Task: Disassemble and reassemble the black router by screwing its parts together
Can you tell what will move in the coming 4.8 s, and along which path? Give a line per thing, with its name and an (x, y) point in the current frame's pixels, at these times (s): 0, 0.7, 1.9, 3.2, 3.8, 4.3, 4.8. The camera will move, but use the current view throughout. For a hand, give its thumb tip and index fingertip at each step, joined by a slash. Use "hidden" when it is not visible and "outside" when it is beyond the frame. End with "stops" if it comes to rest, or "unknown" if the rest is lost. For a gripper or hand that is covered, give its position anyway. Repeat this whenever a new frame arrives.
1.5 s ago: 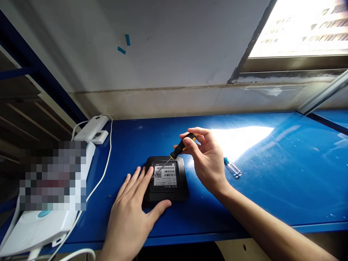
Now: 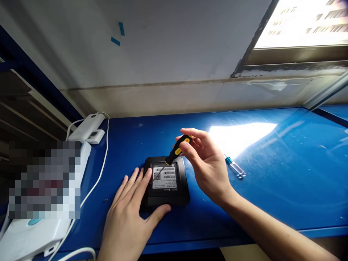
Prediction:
black and yellow screwdriver: (171, 158) (171, 158) (173, 155) (199, 162) stops
clear blue-handled screwdriver: (228, 160) (228, 160) (228, 160) (229, 157) (238, 184) (229, 185) (229, 188)
left hand: (163, 198)/(150, 170) (164, 198)/(150, 170) (163, 198)/(149, 170) (164, 199)/(148, 170) (165, 201)/(149, 170) (167, 204)/(150, 169) (170, 206)/(145, 167)
right hand: (181, 142)/(181, 133) (185, 141)/(180, 130) (179, 143)/(184, 126) (236, 159)/(243, 163) (255, 192)/(248, 185) (244, 189)/(236, 182) unknown

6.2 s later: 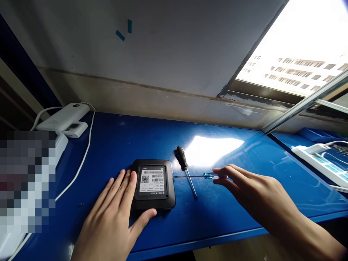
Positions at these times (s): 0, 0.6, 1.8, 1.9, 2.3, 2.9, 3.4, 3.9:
clear blue-handled screwdriver: (207, 175) (201, 167) (205, 181) (205, 181) (216, 167) (205, 168) stops
left hand: (156, 212)/(135, 169) (155, 213)/(136, 170) (150, 208)/(134, 172) (151, 208)/(134, 172) (150, 206)/(134, 173) (145, 202)/(131, 168) (146, 202)/(137, 156) (145, 204)/(136, 156)
right hand: (220, 178)/(218, 176) (228, 168)/(213, 167) (213, 186)/(214, 184) (214, 187)/(215, 185) (217, 171)/(225, 176) (169, 162)/(168, 159) (163, 154)/(165, 161) (157, 166)/(157, 157)

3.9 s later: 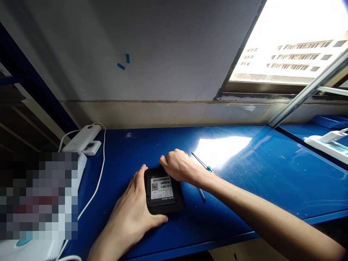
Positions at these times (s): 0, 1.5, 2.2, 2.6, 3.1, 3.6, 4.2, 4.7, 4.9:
black router cover with label and metal plate: (163, 190) (165, 190) (164, 189) (164, 190) (164, 190) (165, 189) (167, 184) (179, 144) (176, 141)
left hand: (158, 210)/(145, 166) (162, 214)/(151, 168) (163, 214)/(147, 166) (162, 214)/(146, 166) (162, 214)/(146, 167) (162, 214)/(146, 168) (163, 213)/(140, 163) (157, 220)/(140, 174) (158, 219)/(142, 175)

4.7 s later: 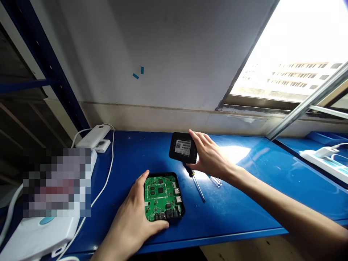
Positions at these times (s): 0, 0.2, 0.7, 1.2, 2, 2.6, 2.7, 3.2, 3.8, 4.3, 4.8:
black and yellow screwdriver: (192, 175) (192, 175) (192, 175) (192, 175) (192, 175) (192, 175) (192, 175) (197, 173) (200, 157) (197, 162) (195, 163)
black router cover with label and metal plate: (183, 148) (181, 145) (165, 151) (169, 158) (171, 161) (181, 186) (181, 198) stops
black router shell with green circuit board: (163, 196) (163, 196) (160, 199) (139, 190) (133, 193) stops
left hand: (160, 216)/(146, 172) (160, 216)/(148, 173) (157, 221)/(144, 176) (144, 201)/(126, 163) (168, 161)/(166, 152) (168, 209)/(166, 164) (170, 223)/(166, 177) (174, 220)/(166, 176) (171, 220)/(164, 177) (169, 223)/(168, 180) (171, 223)/(169, 181)
right hand: (188, 161)/(188, 129) (189, 152)/(180, 128) (173, 164)/(156, 161) (179, 176)/(154, 170) (179, 180)/(168, 145) (196, 213)/(178, 156) (198, 226)/(178, 167) (190, 163)/(193, 157) (200, 148)/(202, 132) (195, 159)/(199, 143) (194, 160)/(199, 143)

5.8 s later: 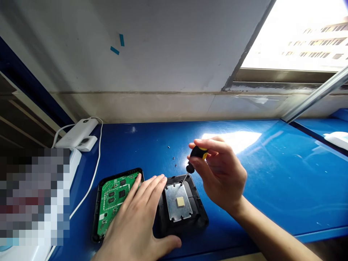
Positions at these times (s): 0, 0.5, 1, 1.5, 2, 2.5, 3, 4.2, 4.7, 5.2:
left hand: (172, 236)/(166, 179) (172, 234)/(166, 179) (171, 235)/(167, 181) (170, 234)/(168, 187) stops
right hand: (191, 157)/(197, 140) (199, 164)/(199, 150) (212, 159)/(197, 145) (202, 162)/(200, 143) (202, 165)/(203, 149) (201, 160)/(206, 146) (207, 156)/(210, 138) (200, 163)/(207, 141) (192, 162)/(206, 148) (199, 158)/(207, 141)

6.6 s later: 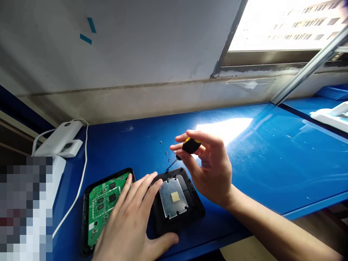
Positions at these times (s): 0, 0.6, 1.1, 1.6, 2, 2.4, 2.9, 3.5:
black and yellow screwdriver: (181, 154) (187, 153) (182, 152) (191, 156) (196, 149) (195, 146) (199, 143) (200, 170)
small black screw: (167, 170) (174, 163) (169, 170) (177, 171) (174, 160) stops
right hand: (180, 152)/(186, 134) (184, 153)/(194, 135) (181, 148)/(186, 131) (191, 149)/(204, 125) (198, 146)/(218, 127) (194, 143)/(207, 123) (200, 140)/(216, 122) (192, 156)/(196, 135)

